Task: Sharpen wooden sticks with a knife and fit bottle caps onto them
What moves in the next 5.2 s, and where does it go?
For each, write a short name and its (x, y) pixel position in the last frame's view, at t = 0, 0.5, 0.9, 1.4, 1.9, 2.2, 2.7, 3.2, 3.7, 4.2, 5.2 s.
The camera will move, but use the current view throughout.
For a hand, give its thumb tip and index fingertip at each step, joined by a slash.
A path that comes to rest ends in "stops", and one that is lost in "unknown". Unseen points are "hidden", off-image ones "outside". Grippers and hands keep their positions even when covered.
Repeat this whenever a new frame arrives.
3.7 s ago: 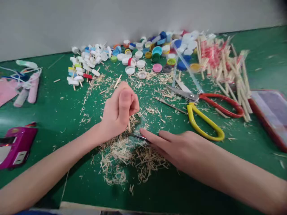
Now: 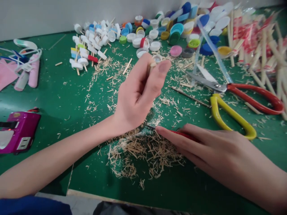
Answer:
thin wooden stick: (148, 94) (152, 88) (151, 87) (148, 88) (151, 90) (150, 92) (151, 91) (150, 93) (151, 91) (151, 88) (153, 90)
red utility knife: (177, 134) (175, 129) (173, 127) (174, 128) (175, 130) (173, 130) (176, 127) (174, 129) (174, 129) (175, 128) (176, 127)
left hand: (168, 63)/(153, 89) (171, 54)/(157, 84) (168, 59)/(154, 80) (176, 48)/(160, 84) (165, 86)/(171, 105) (175, 57)/(159, 89) unknown
right hand: (185, 141)/(159, 126) (186, 137)/(160, 124) (184, 137)/(161, 123) (183, 138)/(161, 121) (180, 140)/(160, 125) (187, 137)/(161, 123) (182, 138)/(162, 122) (184, 137)/(161, 122) (181, 138)/(161, 122) (184, 138)/(162, 122) (192, 136)/(163, 121)

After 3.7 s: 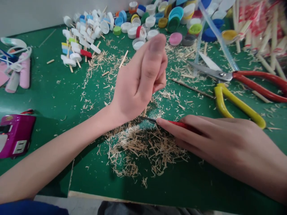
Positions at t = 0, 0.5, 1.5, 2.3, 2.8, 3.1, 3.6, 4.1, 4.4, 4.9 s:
thin wooden stick: (149, 82) (149, 79) (152, 80) (150, 83) (154, 81) (151, 82) (148, 83) (155, 82) (154, 79) (150, 81)
right hand: (185, 133)/(162, 117) (188, 133)/(163, 118) (196, 130)/(165, 116) (192, 129)/(164, 115) (198, 131)/(166, 117) (191, 134)/(163, 120) (196, 132)/(164, 118) (193, 136)/(164, 120) (194, 135)/(162, 119) (190, 135)/(162, 120)

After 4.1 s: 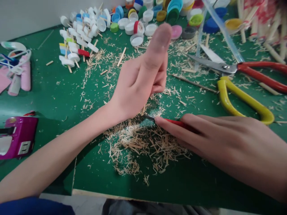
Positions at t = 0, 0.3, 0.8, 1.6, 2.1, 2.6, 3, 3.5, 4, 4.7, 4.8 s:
thin wooden stick: (150, 78) (148, 75) (145, 78) (145, 69) (149, 72) (148, 72) (146, 73) (146, 75) (149, 72) stops
right hand: (194, 133)/(163, 118) (195, 132)/(162, 116) (191, 132)/(161, 117) (205, 131)/(162, 116) (193, 130)/(163, 116) (197, 131)/(164, 115) (198, 130)/(164, 115) (193, 132)/(162, 117) (194, 131)/(162, 116) (190, 133)/(163, 116) (196, 133)/(164, 116)

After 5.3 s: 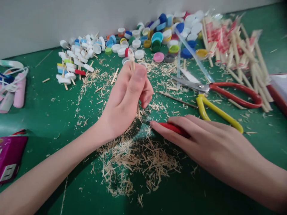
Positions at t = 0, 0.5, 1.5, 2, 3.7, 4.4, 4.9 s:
thin wooden stick: (135, 87) (133, 90) (142, 95) (133, 108) (139, 128) (133, 114) (144, 129)
red utility knife: (170, 127) (173, 122) (180, 87) (164, 89) (161, 104) (184, 85) (165, 103)
left hand: (146, 61)/(146, 86) (134, 61)/(134, 75) (137, 105)/(130, 110) (150, 111)/(143, 108) (177, 125)/(152, 120) (152, 105)/(141, 115) (162, 117)/(142, 125)
right hand: (184, 134)/(157, 122) (192, 127)/(158, 115) (166, 98)/(172, 80) (149, 99)/(154, 83) (148, 113)/(155, 99) (167, 98)/(179, 87) (149, 113)/(155, 100)

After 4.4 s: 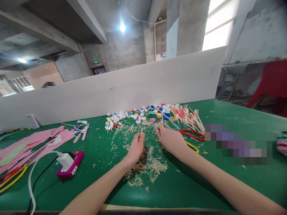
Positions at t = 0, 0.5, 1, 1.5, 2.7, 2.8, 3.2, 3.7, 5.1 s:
thin wooden stick: (141, 137) (144, 137) (144, 139) (142, 141) (145, 138) (143, 137) (143, 142) (143, 142) (141, 150)
red utility knife: (161, 130) (154, 135) (155, 139) (161, 140) (172, 138) (171, 136) (162, 139) (161, 140) (173, 135)
left hand: (146, 132)/(144, 140) (146, 130)/(144, 138) (154, 137)/(149, 140) (154, 138)/(149, 140) (154, 135)/(148, 142) (152, 134)/(146, 141) (153, 135)/(147, 140) (155, 140)/(148, 143) (152, 136)/(146, 143)
right hand: (155, 134)/(160, 131) (148, 139)/(150, 135) (148, 142)/(150, 136) (149, 141)/(152, 136) (157, 134)/(163, 131) (156, 135)/(161, 130) (150, 142)/(152, 136) (150, 142)/(153, 136) (160, 134)/(165, 129)

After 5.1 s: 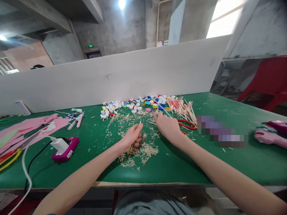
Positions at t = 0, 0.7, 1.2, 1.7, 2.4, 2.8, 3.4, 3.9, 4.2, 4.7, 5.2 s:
thin wooden stick: (136, 136) (137, 131) hidden hidden (132, 122) (138, 127) (130, 120) (134, 123) (135, 123) (134, 123) (137, 124)
red utility knife: (167, 124) (154, 128) (156, 129) (158, 131) (162, 121) (161, 120) (154, 126) (150, 135) stops
right hand: (155, 122)/(160, 118) (145, 129)/(147, 124) (144, 131)/(146, 125) (145, 130)/(149, 124) (153, 122)/(157, 118) (152, 121)/(155, 117) (149, 130)/(152, 125) (146, 138)/(147, 133) (143, 139)/(145, 133) (142, 140)/(144, 135) (143, 142)/(144, 136)

